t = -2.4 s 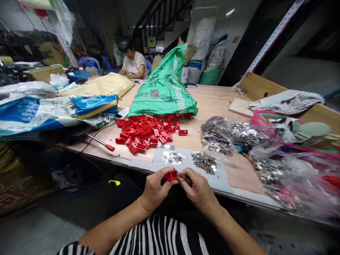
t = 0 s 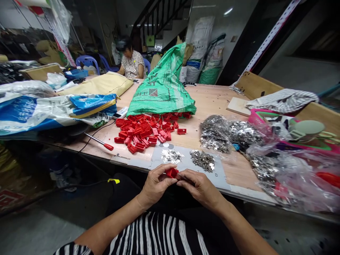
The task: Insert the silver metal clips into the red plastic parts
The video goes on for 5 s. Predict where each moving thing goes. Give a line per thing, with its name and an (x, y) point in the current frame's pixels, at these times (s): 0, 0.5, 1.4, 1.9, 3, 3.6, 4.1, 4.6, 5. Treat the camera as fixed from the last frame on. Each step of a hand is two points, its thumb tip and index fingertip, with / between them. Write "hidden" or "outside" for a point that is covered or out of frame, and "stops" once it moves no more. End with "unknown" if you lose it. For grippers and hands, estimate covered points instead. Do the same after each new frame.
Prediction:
right hand: (178, 181)/(176, 181) (177, 182)/(172, 180) (176, 183)/(173, 185) (178, 178)/(175, 180) (179, 174)/(181, 179) stops

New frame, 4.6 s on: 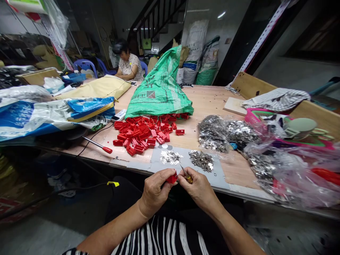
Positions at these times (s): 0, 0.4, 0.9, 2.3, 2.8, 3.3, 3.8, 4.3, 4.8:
red plastic housing: (172, 178) (172, 177) (171, 176) (164, 168) (164, 169) (165, 168) (166, 169) (163, 167) (169, 173)
small yellow-handled screwdriver: (186, 175) (187, 175) (188, 177) (175, 175) (175, 175) (173, 175) (173, 173) (180, 172) (178, 174)
left hand: (172, 181)/(177, 171) (174, 181)/(176, 171) (174, 182)/(174, 170) (167, 173)/(171, 163) (167, 174)/(170, 165) (166, 173)/(170, 165) (167, 173)/(172, 165) (170, 173)/(168, 163) (166, 167)/(166, 169)
right hand: (179, 175)/(182, 180) (180, 175)/(182, 180) (179, 177)/(182, 183) (176, 174)/(172, 174) (176, 174)/(172, 175) (175, 173)/(172, 175) (173, 173)/(169, 174) (181, 172)/(178, 171) (176, 176)/(169, 168)

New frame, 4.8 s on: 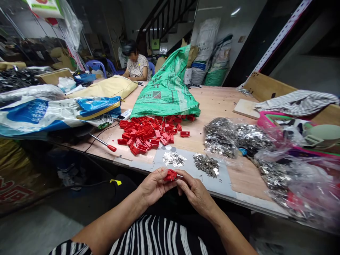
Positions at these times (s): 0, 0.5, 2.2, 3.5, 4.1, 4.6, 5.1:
red plastic housing: hidden hidden hidden hidden (169, 175) (171, 182) (168, 179)
small yellow-handled screwdriver: (181, 178) (183, 179) (192, 187) (190, 161) (192, 161) (206, 166) (202, 169)
left hand: (168, 169)/(168, 172) (171, 173)/(172, 174) (169, 183)/(169, 186) (156, 146)/(158, 145) (171, 171)/(172, 163) (172, 178)/(173, 178) (174, 180)/(166, 173)
right hand: (178, 179)/(171, 170) (182, 174)/(178, 181) (186, 189)/(182, 184) (191, 161)/(188, 161) (191, 161)/(189, 161) (204, 167)/(203, 167) (200, 172)/(198, 171)

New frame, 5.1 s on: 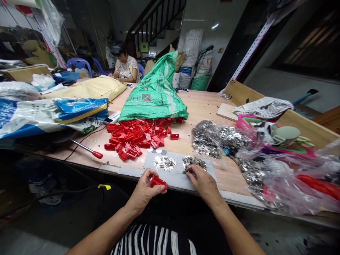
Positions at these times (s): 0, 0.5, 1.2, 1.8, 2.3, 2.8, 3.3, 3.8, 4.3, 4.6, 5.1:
red plastic housing: (159, 184) (159, 182) (160, 183) (160, 180) (162, 179) (164, 180) (165, 186) (166, 188) stops
small yellow-handled screwdriver: (191, 171) (192, 170) (187, 164) (189, 167) (185, 175) (182, 180) (181, 185) (180, 186) (181, 187) (181, 188) (182, 186)
left hand: (165, 185)/(157, 177) (165, 185)/(162, 170) (164, 185)/(162, 172) (164, 184)/(160, 174) (165, 186)/(161, 172) (165, 182)/(164, 169) (163, 179)/(172, 178) (164, 180)/(171, 179) (165, 181)/(171, 181) stops
right hand: (190, 173)/(188, 172) (190, 171)/(187, 169) (186, 166)/(184, 167) (187, 169)/(186, 169) (176, 175)/(177, 177) (175, 179)/(174, 180) (177, 182)/(173, 184) (176, 183)/(172, 186) (176, 184)/(171, 185) (176, 186)/(171, 188) (178, 185)/(175, 187)

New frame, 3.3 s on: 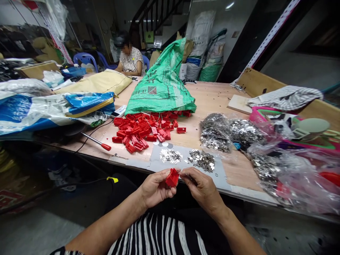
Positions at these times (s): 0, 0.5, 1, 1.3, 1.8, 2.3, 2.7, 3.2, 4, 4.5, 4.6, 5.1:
red plastic housing: (172, 178) (172, 180) (174, 181) (174, 182) (175, 180) (174, 179) (175, 180) (175, 179) (175, 179) (175, 181) (174, 181) (174, 186)
left hand: (170, 172)/(179, 171) (171, 173)/(178, 172) (172, 173)/(178, 174) (172, 174)/(178, 176) (174, 174)/(179, 175) (173, 173)/(178, 171) (174, 173)/(175, 171) (173, 173)/(174, 171) (173, 173)/(174, 170) (174, 175)/(175, 172) (174, 174)/(174, 172) (175, 178)/(176, 177)
right hand: (184, 175)/(180, 176) (183, 176)/(179, 178) (184, 176)/(178, 177) (183, 178)/(178, 180) (185, 178)/(182, 180) (184, 175)/(179, 176) (184, 175)/(185, 180) (183, 175)/(184, 179) (186, 174)/(186, 178) (183, 176)/(184, 181) (183, 176)/(184, 180) (179, 180)/(184, 180)

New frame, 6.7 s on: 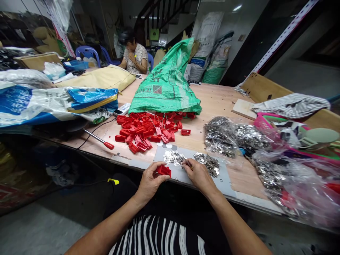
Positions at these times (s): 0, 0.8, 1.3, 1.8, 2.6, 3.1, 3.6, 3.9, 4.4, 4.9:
red plastic housing: (164, 171) (169, 172) (171, 171) (172, 171) (171, 172) (168, 169) stops
small yellow-handled screwdriver: (186, 164) (187, 172) (189, 172) (187, 179) (187, 177) (180, 172) (178, 176) (177, 175) stops
silver metal clip: (182, 166) (176, 175) (178, 176) (178, 176) (179, 175) hidden hidden hidden hidden hidden
left hand: (170, 175)/(167, 165) (174, 178)/(173, 163) (176, 176)/(173, 161) (175, 174)/(172, 161) (174, 175)/(173, 162) (174, 176)/(172, 166) stops
right hand: (185, 165)/(183, 167) (176, 173)/(179, 173) (179, 171)/(182, 172) (180, 178)/(177, 177) (182, 177)/(179, 174) (180, 173)/(175, 171) (178, 175)/(174, 175) (178, 175)/(174, 176) (177, 174)/(175, 177) (175, 174)/(172, 176)

